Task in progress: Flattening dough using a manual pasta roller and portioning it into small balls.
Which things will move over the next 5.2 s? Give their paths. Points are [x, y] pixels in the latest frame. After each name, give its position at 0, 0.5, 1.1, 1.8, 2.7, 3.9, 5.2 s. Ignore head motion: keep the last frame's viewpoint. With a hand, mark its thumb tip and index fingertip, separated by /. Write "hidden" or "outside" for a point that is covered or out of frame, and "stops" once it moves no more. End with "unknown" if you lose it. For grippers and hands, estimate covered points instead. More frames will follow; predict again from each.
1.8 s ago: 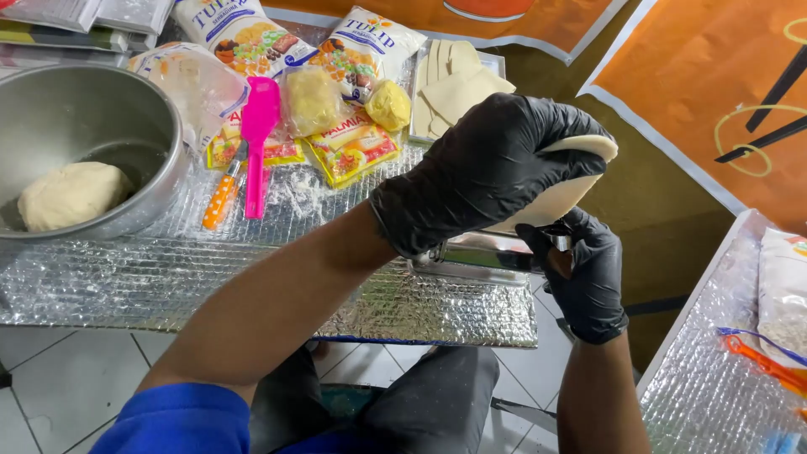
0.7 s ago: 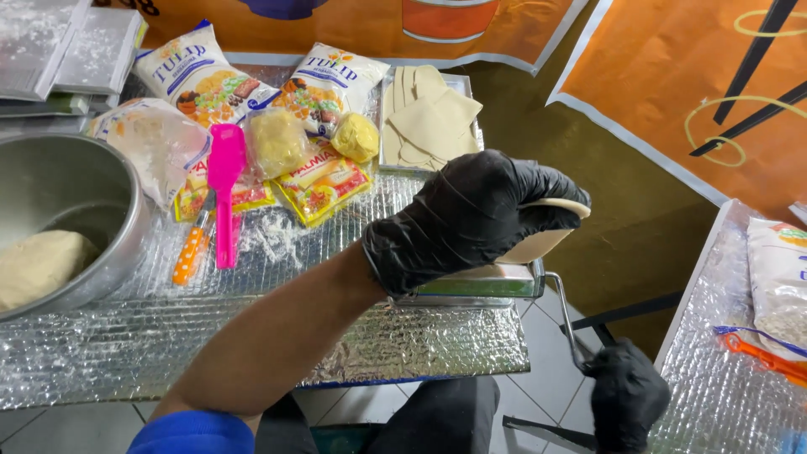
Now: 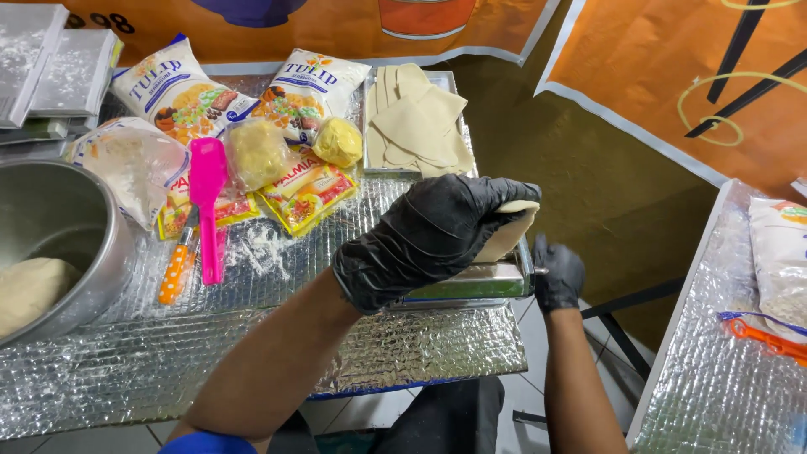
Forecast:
oval dough sheet: [506, 235] [489, 224] [469, 227] [463, 230] [443, 240] hidden hidden
steel hand-crank pasta roller: [474, 279] [475, 268] [479, 281] [484, 286] [477, 278] [478, 269] [455, 256]
left hand: [521, 213]/[535, 194] [503, 206]/[496, 202] [480, 209]/[470, 204] [466, 215]/[462, 210] [455, 193]/[448, 184] [434, 177]/[420, 123] [374, 264]/[372, 233]
right hand: [534, 236]/[539, 266] [725, 274]/[667, 319] [547, 280]/[534, 322] [549, 206]/[551, 241] [541, 220]/[548, 253] [553, 293]/[549, 310] [537, 310]/[545, 287]

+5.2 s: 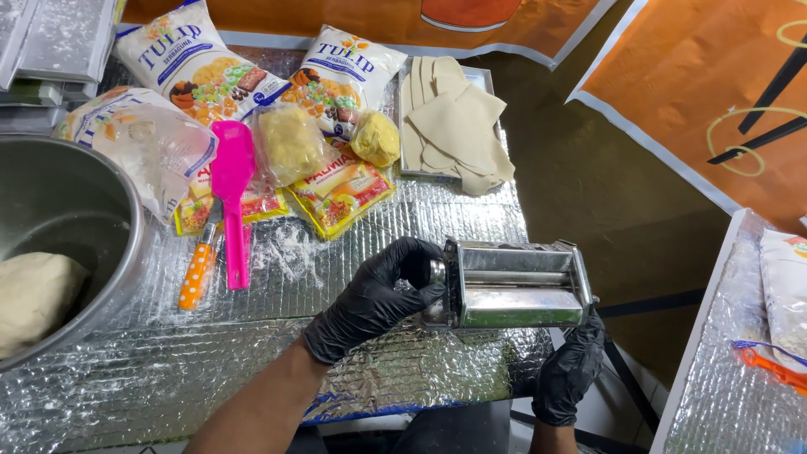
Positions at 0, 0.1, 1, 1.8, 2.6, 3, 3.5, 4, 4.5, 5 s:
oval dough sheet: hidden hidden hidden hidden hidden [530, 445] outside [732, 339] [673, 272] [666, 306]
left hand: [438, 293]/[442, 261] [439, 295]/[442, 261] [436, 300]/[429, 245] [400, 344]/[387, 317] [448, 389]/[443, 370] [511, 446]/[526, 409] [706, 448]/[720, 440] outside [747, 239]/[781, 209] [722, 225]/[756, 200]
right hand: [581, 340]/[591, 316] [586, 340]/[593, 316] [587, 337]/[593, 312] [520, 350]/[536, 340] [487, 353]/[507, 333] [519, 429]/[528, 431] [485, 434]/[485, 425] [576, 363]/[573, 331] [573, 313]/[559, 291] [623, 302]/[621, 279]

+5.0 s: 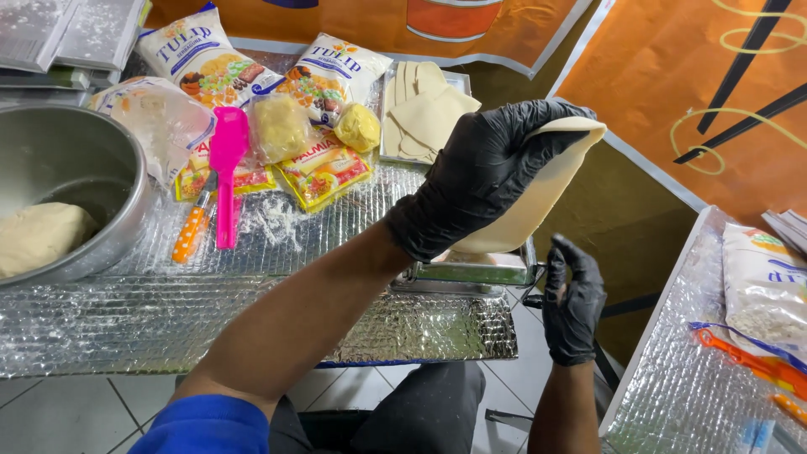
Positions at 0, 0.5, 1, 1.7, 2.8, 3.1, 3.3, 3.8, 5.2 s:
oval dough sheet: [532, 202] [533, 185] [540, 188] [519, 184] [490, 191] [485, 204] [479, 211] [479, 206] [449, 219]
steel hand-crank pasta roller: [474, 265] [477, 258] [487, 253] [489, 251] [480, 240] [480, 269] [480, 261] [480, 253] [477, 261]
left hand: [571, 137]/[596, 118] [559, 139]/[587, 119] [548, 159]/[573, 140] [526, 190]/[548, 160] [507, 182]/[499, 182] [499, 196]/[499, 190] [496, 204]/[493, 198] [493, 199]/[487, 203] [460, 163]/[457, 150]
right hand: [557, 255]/[559, 238] [643, 335]/[604, 342] [598, 170]/[586, 180] [703, 305]/[650, 310] [684, 177]/[637, 208] [540, 228]/[537, 263] [562, 308]/[550, 340] [628, 157]/[622, 161] [592, 314]/[587, 366]

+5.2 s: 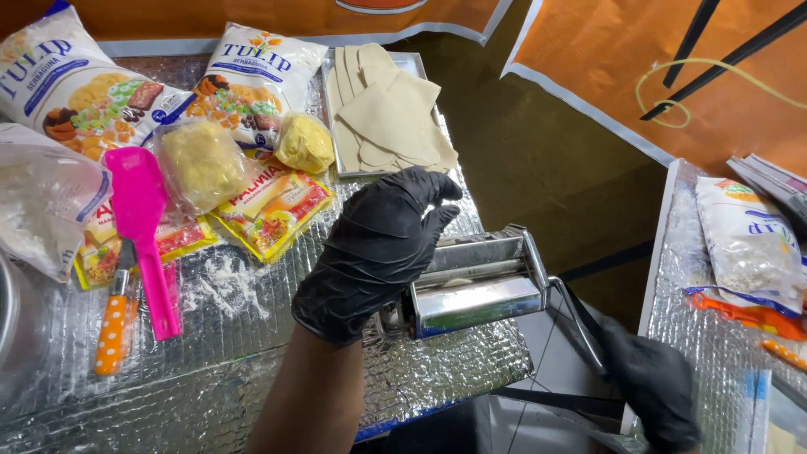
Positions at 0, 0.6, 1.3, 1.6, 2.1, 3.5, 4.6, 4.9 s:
oval dough sheet: [456, 282] hidden hidden hidden hidden hidden outside outside
steel hand-crank pasta roller: [475, 285] [474, 282] [473, 281] [463, 271] [467, 282] stops
left hand: [458, 207]/[450, 190] [442, 188]/[443, 173] [438, 192]/[439, 172] [457, 213]/[457, 196] [407, 324]/[363, 272] [358, 417]/[335, 372] outside outside/[373, 430]
right hand: [606, 320]/[607, 373] [533, 271]/[535, 285] [531, 179]/[533, 218] [541, 290]/[530, 307] [556, 311]/[560, 274] [451, 356]/[459, 341] [483, 439]/[482, 366] outside/[453, 448]

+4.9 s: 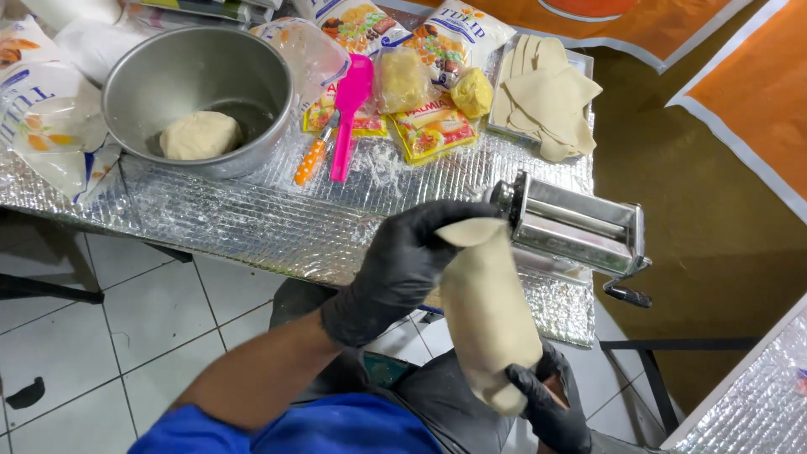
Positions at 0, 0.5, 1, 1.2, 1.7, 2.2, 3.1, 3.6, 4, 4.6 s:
oval dough sheet: [488, 315] [356, 241] [355, 238] [364, 233] [371, 235] [358, 235] [331, 229] [335, 234] [360, 240] [360, 239]
left hand: [465, 240]/[491, 213] [253, 200]/[253, 184] [327, 256]/[298, 212] [371, 223]/[341, 170] [374, 212]/[354, 168] [330, 246]/[277, 206] [424, 236]/[400, 183] [414, 272]/[392, 212] [363, 247]/[319, 197] [359, 285]/[352, 235]
right hand: [512, 367]/[506, 331] [462, 269]/[472, 233] [428, 311]/[439, 258] [452, 301]/[467, 259] [464, 303]/[479, 261] [456, 299]/[474, 260] [468, 302]/[477, 269] [472, 301]/[477, 270] [467, 299]/[474, 268] [479, 299]/[480, 270]

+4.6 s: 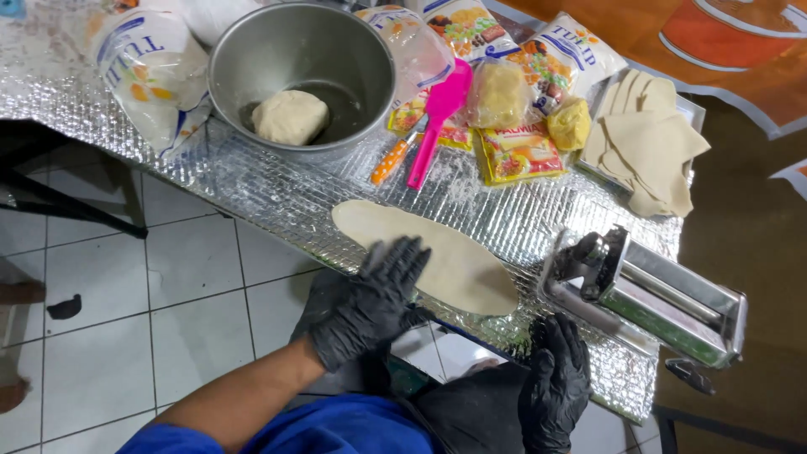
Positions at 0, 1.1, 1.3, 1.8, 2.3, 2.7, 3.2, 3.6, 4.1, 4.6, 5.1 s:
oval dough sheet: [435, 257] [411, 242] [403, 225] [418, 250] [438, 265] [448, 274] [439, 263] [426, 258] [449, 263] [429, 259] [434, 262]
left hand: [423, 304]/[428, 253] [478, 284]/[494, 238] [485, 223]/[517, 187] [376, 182]/[386, 176] [407, 263]/[390, 211] [494, 238]/[475, 183] [439, 282]/[414, 220] [502, 371]/[508, 305] [478, 312]/[451, 242] [507, 365]/[519, 323] [383, 237]/[362, 196]
right hand: [549, 352]/[552, 319] [516, 254]/[547, 224] [555, 263]/[537, 203] [484, 319]/[480, 322] [521, 309]/[542, 284] [550, 309]/[563, 290] [543, 309]/[552, 293] [571, 322]/[564, 303] [585, 331]/[558, 299] [601, 332]/[564, 303] [567, 320]/[556, 302]

